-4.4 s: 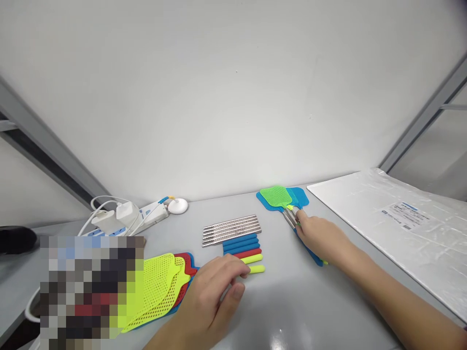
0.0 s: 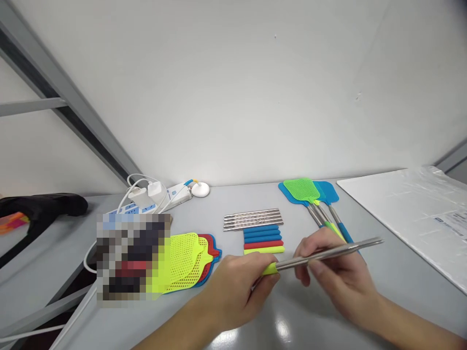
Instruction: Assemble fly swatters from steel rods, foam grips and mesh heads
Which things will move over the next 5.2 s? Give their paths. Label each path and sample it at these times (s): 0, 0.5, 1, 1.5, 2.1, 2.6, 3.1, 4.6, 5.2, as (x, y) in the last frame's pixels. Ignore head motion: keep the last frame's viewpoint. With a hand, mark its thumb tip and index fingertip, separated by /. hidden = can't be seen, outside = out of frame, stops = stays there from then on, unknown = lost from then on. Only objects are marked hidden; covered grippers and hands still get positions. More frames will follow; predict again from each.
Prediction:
yellow foam grip: (268, 269) (257, 255) (243, 278) (253, 246) (187, 195) (198, 204) (251, 248) (261, 259) hidden
telescopic steel rod: (328, 254) (296, 245) (276, 270) (263, 242) (186, 186) (200, 194) (265, 240) (275, 249) (277, 248)
yellow mesh swatter head: (176, 259) (176, 259) (176, 259) (176, 259) (183, 283) (183, 340) (349, 197) (330, 207) (337, 206)
left hand: (272, 275)/(275, 281) (262, 259)/(267, 245) (249, 273)/(264, 265) (260, 249)/(240, 254) (183, 199)/(189, 204) (198, 208)/(200, 214) (250, 253)/(251, 255) (262, 266)/(265, 269) (262, 263)/(266, 260)
right hand: (309, 261)/(304, 261) (300, 251)/(293, 246) (285, 276)/(280, 279) (286, 242)/(281, 220) (165, 318)/(158, 284) (207, 325)/(185, 326) (376, 243)/(378, 230) (329, 213)/(320, 218) (312, 226)/(324, 256)

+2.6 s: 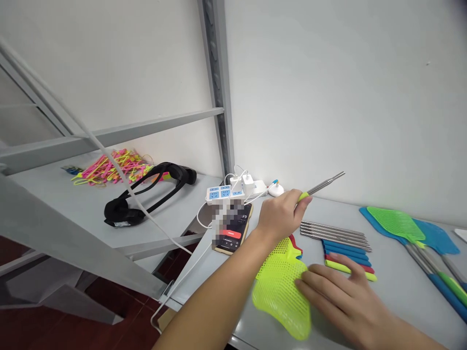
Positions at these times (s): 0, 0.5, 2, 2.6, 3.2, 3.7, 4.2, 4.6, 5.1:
yellow foam grip: (302, 196) (357, 251) (360, 268) hidden hidden hidden hidden hidden hidden
telescopic steel rod: (317, 189) (382, 249) (378, 265) (384, 265) (401, 278) (381, 271) (378, 273) (398, 290) (419, 253)
yellow mesh swatter head: (283, 297) outside outside outside outside outside outside outside outside
left hand: (309, 199)/(301, 205) (362, 255)/(353, 258) (367, 273)/(363, 279) (365, 270)/(367, 270) (394, 272)/(401, 308) (368, 273)/(355, 280) (371, 276)/(359, 287) (386, 297)/(377, 309) (349, 250)/(342, 259)
right hand: (323, 294)/(294, 287) outside outside/(458, 253) (447, 258)/(462, 296) (446, 270)/(461, 307) (434, 269)/(450, 303) (432, 268)/(449, 306) (413, 266)/(436, 302) outside

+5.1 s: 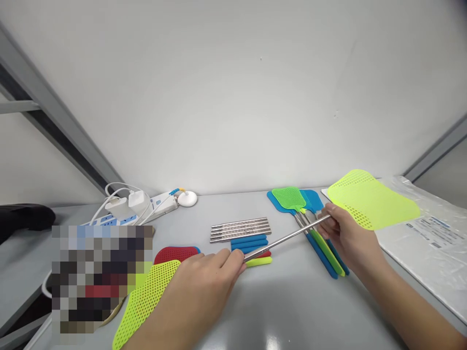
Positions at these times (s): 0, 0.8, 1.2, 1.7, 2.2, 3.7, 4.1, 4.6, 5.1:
yellow foam grip: hidden hidden (130, 253) (91, 271) (78, 266) (98, 253) (131, 254) (201, 232) (239, 261)
telescopic steel rod: (285, 238) (290, 248) (293, 217) (273, 229) (269, 233) (286, 218) (300, 238) (327, 211) (345, 230)
yellow mesh swatter head: (370, 200) (407, 222) (442, 184) (439, 196) (444, 207) outside outside outside outside
left hand: (234, 261)/(232, 272) (234, 262)/(226, 273) (206, 237)/(198, 251) (215, 243)/(203, 251) (216, 243)/(192, 255) (201, 230)/(197, 238) (227, 246)/(221, 251) (201, 234)/(191, 242) (248, 269)/(233, 276)
right hand: (325, 201)/(340, 222) (288, 232)/(303, 261) (342, 190)/(361, 214) (326, 199)/(339, 228) (316, 206)/(332, 236) (356, 190)/(356, 217) (305, 222)/(319, 252) (350, 191)/(367, 212) (309, 221)/(316, 249)

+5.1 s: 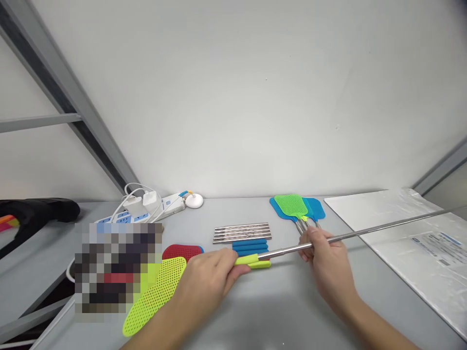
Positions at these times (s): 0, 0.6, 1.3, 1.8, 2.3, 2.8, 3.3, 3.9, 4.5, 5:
yellow foam grip: (239, 261) (219, 252) hidden hidden hidden (242, 274) (288, 271) (343, 268) (339, 264) (335, 261)
telescopic steel rod: (339, 237) (320, 235) (281, 235) (277, 254) (271, 291) (263, 265) (268, 269) (324, 220) (318, 225) (314, 224)
yellow mesh swatter head: (461, 213) (452, 206) (403, 220) (372, 240) (364, 285) (331, 235) (320, 223) (305, 185) (305, 202) (301, 205)
left hand: (246, 268)/(232, 274) (228, 252)/(210, 265) (206, 232)/(192, 255) (232, 253)/(214, 271) (268, 292)/(250, 304) (251, 273)/(238, 290) (261, 274)/(258, 308) (256, 294)/(270, 288) (257, 288)/(267, 298) (255, 285)/(262, 294)
right hand: (307, 228)/(313, 255) (333, 219)/(328, 248) (374, 210)/(350, 196) (335, 232)/(302, 219) (295, 273)/(261, 256) (308, 245)/(292, 237) (282, 251)/(264, 239) (317, 223)/(336, 246) (318, 228)/(330, 247) (317, 223)/(329, 243)

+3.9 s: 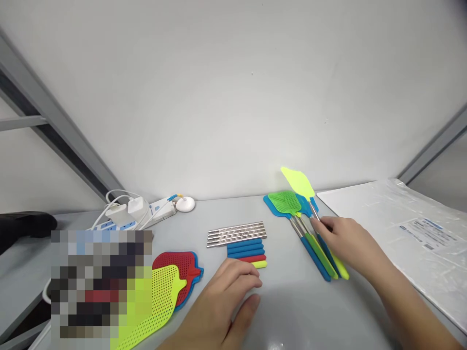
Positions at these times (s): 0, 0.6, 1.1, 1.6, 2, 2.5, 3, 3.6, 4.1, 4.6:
yellow foam grip: (338, 263) (334, 259) (329, 256) hidden hidden hidden hidden hidden hidden hidden
telescopic steel rod: (317, 216) (312, 221) (308, 220) hidden hidden hidden hidden hidden hidden hidden
yellow mesh swatter head: (298, 182) (298, 199) (295, 202) stops
yellow foam grip: (255, 264) (255, 264) (255, 264) (251, 271) (258, 299) (281, 321) (239, 286) (220, 267) (239, 274) (259, 291)
telescopic steel rod: (235, 227) (235, 227) (235, 227) (235, 227) (235, 227) (236, 227) (301, 231) (295, 243) (290, 242) (290, 254)
left hand: (251, 300)/(267, 291) (253, 293)/(263, 302) (250, 290)/(258, 298) (249, 289)/(249, 293) (257, 306)/(248, 302) (286, 339)/(272, 322) (254, 292)/(237, 308) (226, 261)/(226, 267) (247, 277)/(240, 287) (264, 308)/(249, 321)
right hand: (311, 219)/(330, 241) (312, 224)/(325, 242) (311, 220)/(323, 238) (283, 228)/(298, 242) (238, 222)/(238, 226) (234, 226)/(235, 226) (308, 220)/(308, 223) (300, 232)/(299, 239) (294, 230)/(291, 242) (298, 235)/(283, 253)

